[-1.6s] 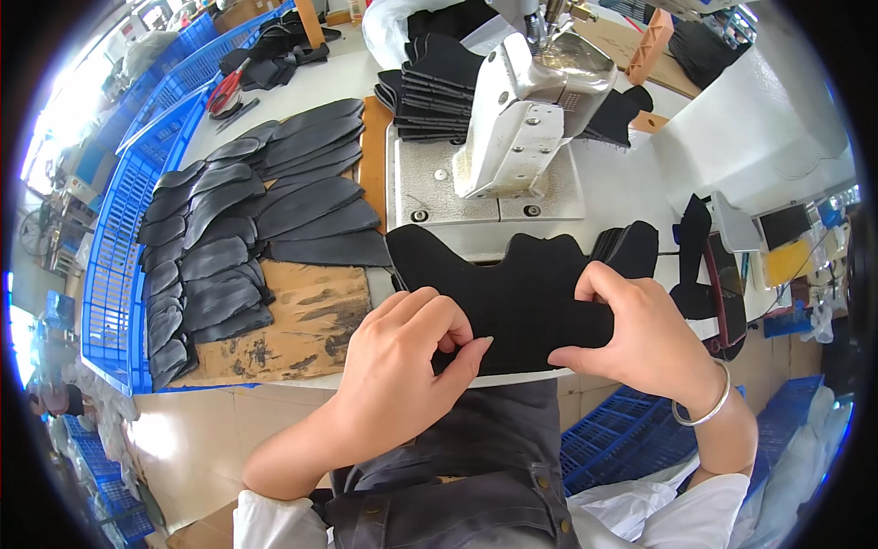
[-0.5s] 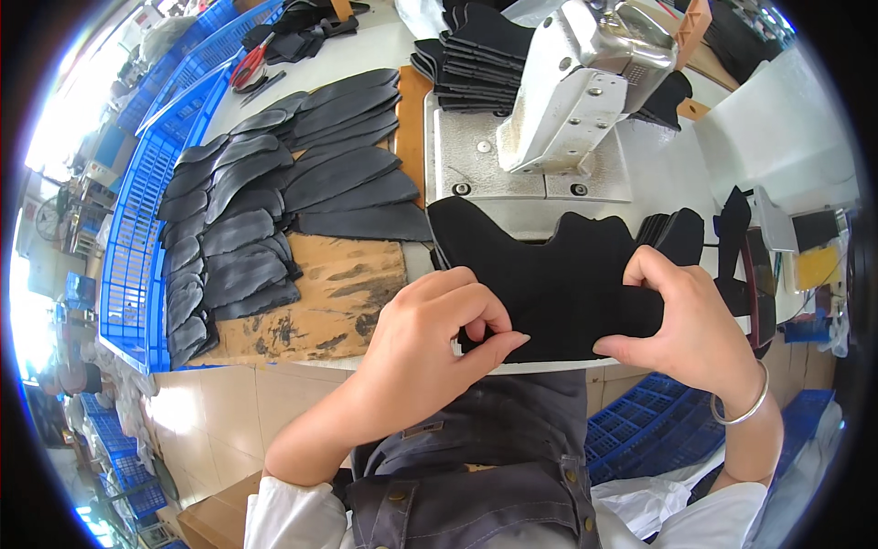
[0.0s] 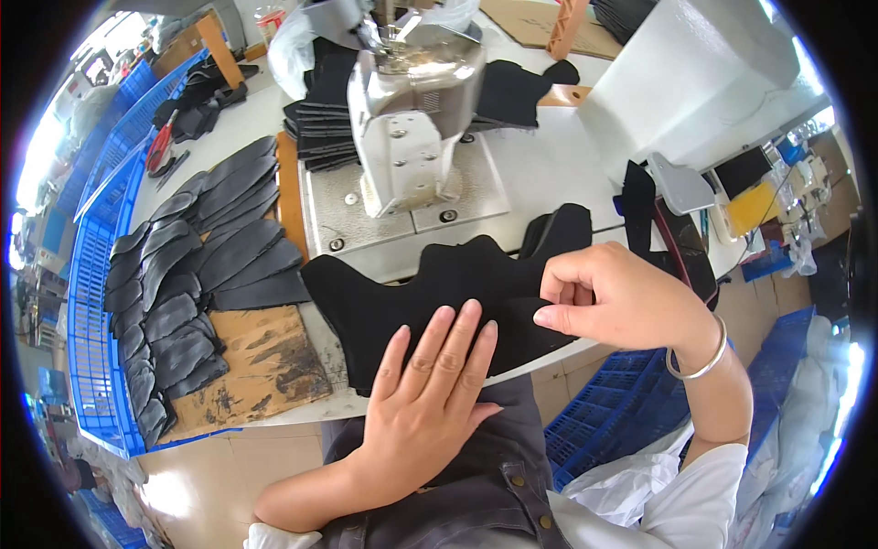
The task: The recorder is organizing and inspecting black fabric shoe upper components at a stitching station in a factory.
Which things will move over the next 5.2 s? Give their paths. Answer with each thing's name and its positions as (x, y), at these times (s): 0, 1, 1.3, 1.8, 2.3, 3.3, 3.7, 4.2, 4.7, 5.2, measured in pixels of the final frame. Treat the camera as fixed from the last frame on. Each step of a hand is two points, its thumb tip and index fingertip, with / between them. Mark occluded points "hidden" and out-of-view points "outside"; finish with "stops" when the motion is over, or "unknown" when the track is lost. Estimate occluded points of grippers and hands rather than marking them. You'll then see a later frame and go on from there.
black notched fabric shoe upper: (450, 288) (450, 288) (450, 288) (321, 276) (333, 66) (332, 98) stops
black oval reinforcement patch: (240, 251) (240, 251) (240, 251) (240, 251) (240, 251) (240, 251) (240, 251) (238, 249) (110, 249) (314, 396)
left hand: (488, 413)/(491, 332) (467, 396)/(500, 345) (492, 391)/(480, 311) (250, 340)/(247, 267) (384, 107)/(392, 91) (285, 173)/(271, 161) (280, 240)/(273, 229) (244, 247)/(234, 244) (81, 264)/(90, 264) (220, 414)/(241, 283)
right hand: (538, 322)/(561, 310) (547, 326)/(580, 303) (539, 367)/(523, 295) (556, 387)/(572, 312) (588, 274)/(591, 223) (537, 71)/(532, 69) (415, 239)/(392, 223) (263, 261)/(267, 238) (291, 236)/(287, 228) (449, 374)/(418, 336)

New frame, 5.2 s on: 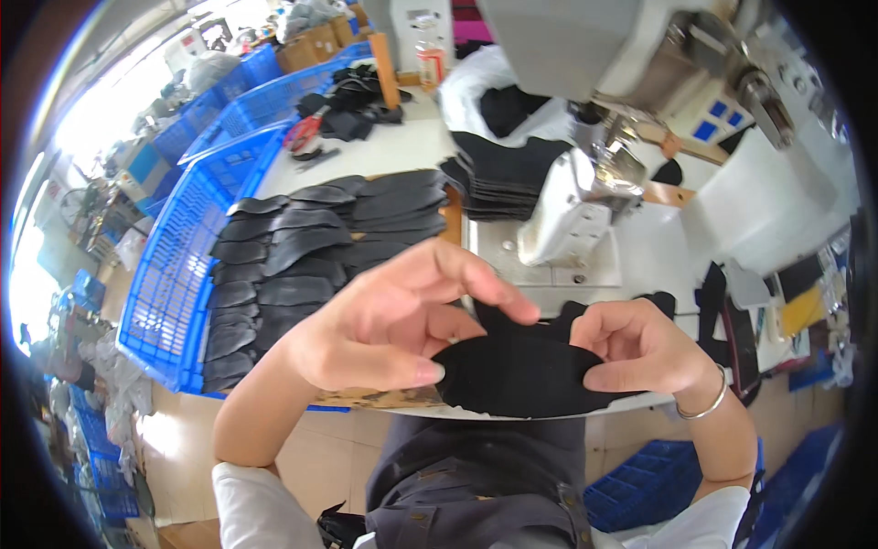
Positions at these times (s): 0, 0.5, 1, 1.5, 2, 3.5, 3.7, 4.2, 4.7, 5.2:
black notched fabric shoe upper: (562, 324) (562, 324) (562, 324) (562, 324) (562, 324) (562, 324) (562, 324) (562, 324) (392, 161) (495, 76)
black oval reinforcement patch: (519, 375) (591, 377) (592, 376) (591, 376) (573, 377) (599, 376) (632, 371) hidden hidden hidden
left hand: (436, 375)/(498, 286) (572, 394)/(539, 379) (576, 393)/(539, 370) (574, 395)/(544, 370) (545, 384)/(520, 370) (552, 416)/(607, 386) (593, 428)/(640, 382) (546, 436)/(530, 360) (352, 204)/(364, 144) (478, 83)/(478, 75)
right hand: (584, 386)/(568, 357) (615, 380)/(611, 368) (607, 400)/(611, 359) (603, 400)/(610, 358) (594, 400)/(614, 350) (635, 381)/(653, 378) (647, 365)/(653, 359) (625, 397)/(633, 351) (639, 384)/(642, 346) (604, 407)/(599, 380)

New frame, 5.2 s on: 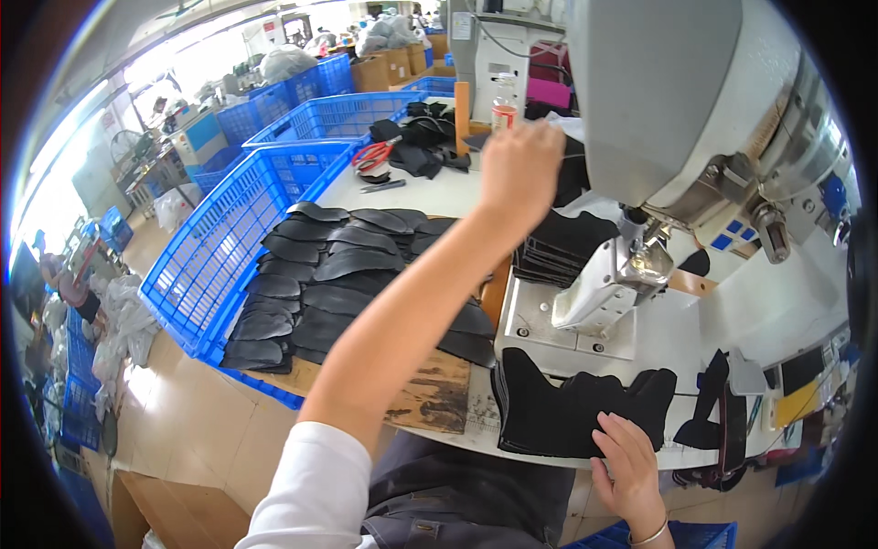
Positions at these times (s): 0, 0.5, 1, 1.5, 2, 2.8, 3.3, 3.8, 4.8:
black notched fabric shoe upper: (565, 154) (601, 227) (576, 228) stops
black oval reinforcement patch: (455, 317) (458, 320) (461, 323) (469, 310) (435, 305) (338, 250) (518, 371) (584, 436) (585, 432)
left hand: (550, 157)/(551, 150) (581, 256)/(597, 246) (477, 333)/(484, 320) (464, 327)/(465, 319) (423, 315)/(422, 302) (317, 238)/(322, 237) (504, 363)/(483, 343) (552, 445)/(526, 434) (555, 440)/(525, 425)
right hand: (597, 462)/(598, 436) (593, 465)/(593, 439) (593, 461)/(597, 430) (471, 346)/(466, 297) (468, 357)/(456, 302) (477, 346)/(470, 310) (540, 402)/(537, 377) (599, 459)/(609, 438) (597, 455)/(614, 429)

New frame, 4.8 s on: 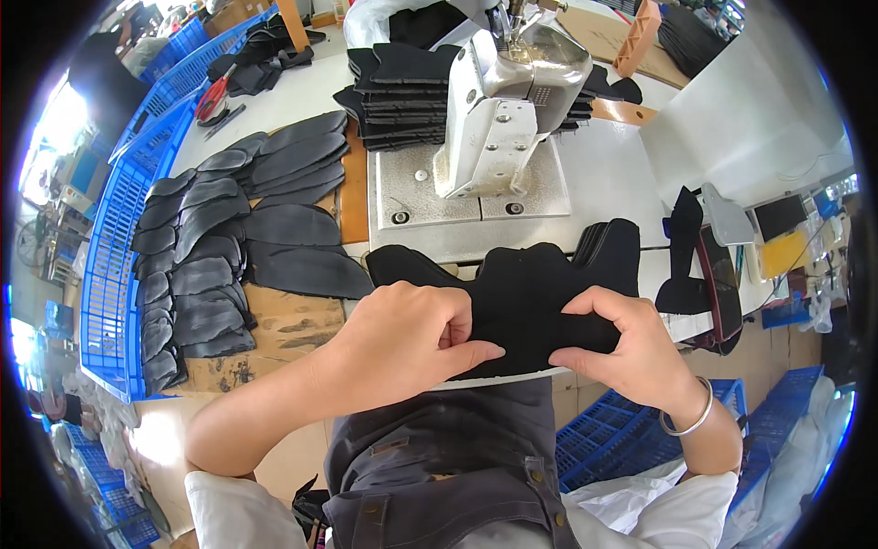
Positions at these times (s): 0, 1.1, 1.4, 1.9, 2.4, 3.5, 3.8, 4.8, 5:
black oval reinforcement patch: (528, 336) (522, 338) (522, 340) (512, 344) (560, 334) (505, 346) (505, 346) hidden hidden
left hand: (490, 355)/(441, 346) (481, 359)/(448, 344) (480, 359)/(450, 344) (441, 404)/(435, 340) (492, 399)/(532, 339) (422, 420)/(420, 377) (431, 395)/(440, 367) (463, 404)/(450, 363) (475, 422)/(494, 394)
right hand: (556, 361)/(570, 319) (550, 366)/(569, 317) (549, 367)/(570, 316) (548, 364)/(568, 312) (591, 331)/(611, 326) (605, 338)/(617, 311) (562, 368)/(563, 319) (692, 297)/(700, 280) (704, 292)/(706, 292)

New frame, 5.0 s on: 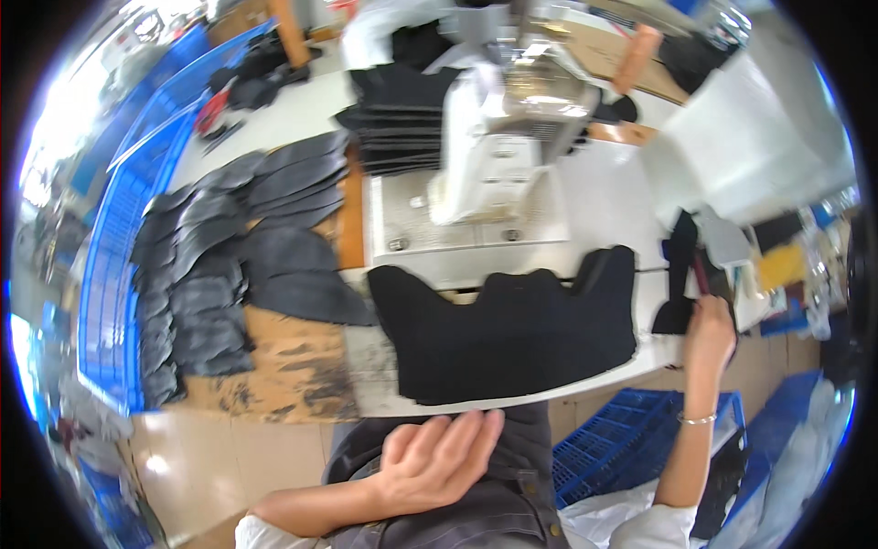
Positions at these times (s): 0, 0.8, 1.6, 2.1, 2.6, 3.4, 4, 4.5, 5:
black notched fabric shoe upper: (508, 332) (508, 332) (497, 301) (496, 291) (516, 314) (516, 314) (307, 289) (296, 35) (430, 74)
left hand: (472, 444)/(492, 418) (491, 433)/(507, 402) (499, 429)/(506, 405) (497, 428)/(504, 408) (484, 428)/(494, 403) (528, 386)/(540, 312) (210, 328)/(205, 263) (241, 73)/(269, 20) (412, 84)/(414, 72)
right hand: (704, 311)/(706, 311) (486, 380)/(476, 367) (476, 368)/(480, 361) (468, 360)/(470, 357) (525, 298)/(524, 290) (701, 315)/(703, 313) (699, 311)/(700, 312) (702, 310)/(706, 307) (697, 311)/(700, 311)

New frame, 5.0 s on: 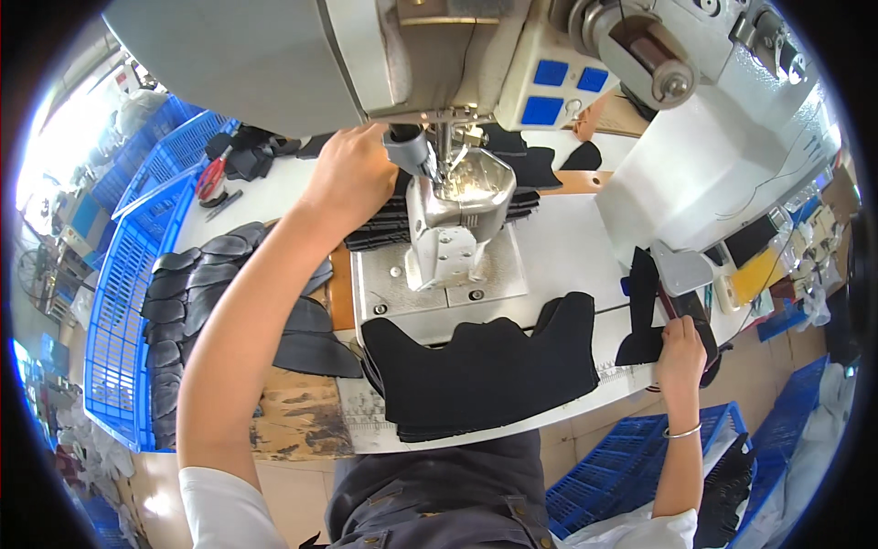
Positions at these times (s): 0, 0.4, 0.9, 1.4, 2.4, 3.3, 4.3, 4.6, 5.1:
black notched fabric shoe upper: (398, 158) (411, 170) (390, 167) stops
black oval reinforcement patch: (316, 354) (316, 354) (316, 354) (352, 364) (286, 339) (302, 342) (402, 413) (482, 401) (504, 388)
left hand: (382, 170)/(384, 159) (397, 186)/(401, 178) (325, 231)/(325, 218) (352, 390)/(351, 352) (266, 346)/(263, 345) (322, 356)/(285, 345) (339, 407)/(314, 391) (438, 426)/(409, 405) (493, 406)/(447, 390)
right hand: (667, 335)/(669, 335) (664, 333)/(667, 330) (678, 326)/(680, 325) (675, 335)/(675, 332) (670, 335)/(672, 332) (346, 369)/(329, 353) (461, 427)/(437, 397) (526, 388)/(517, 380) (521, 402)/(510, 367)

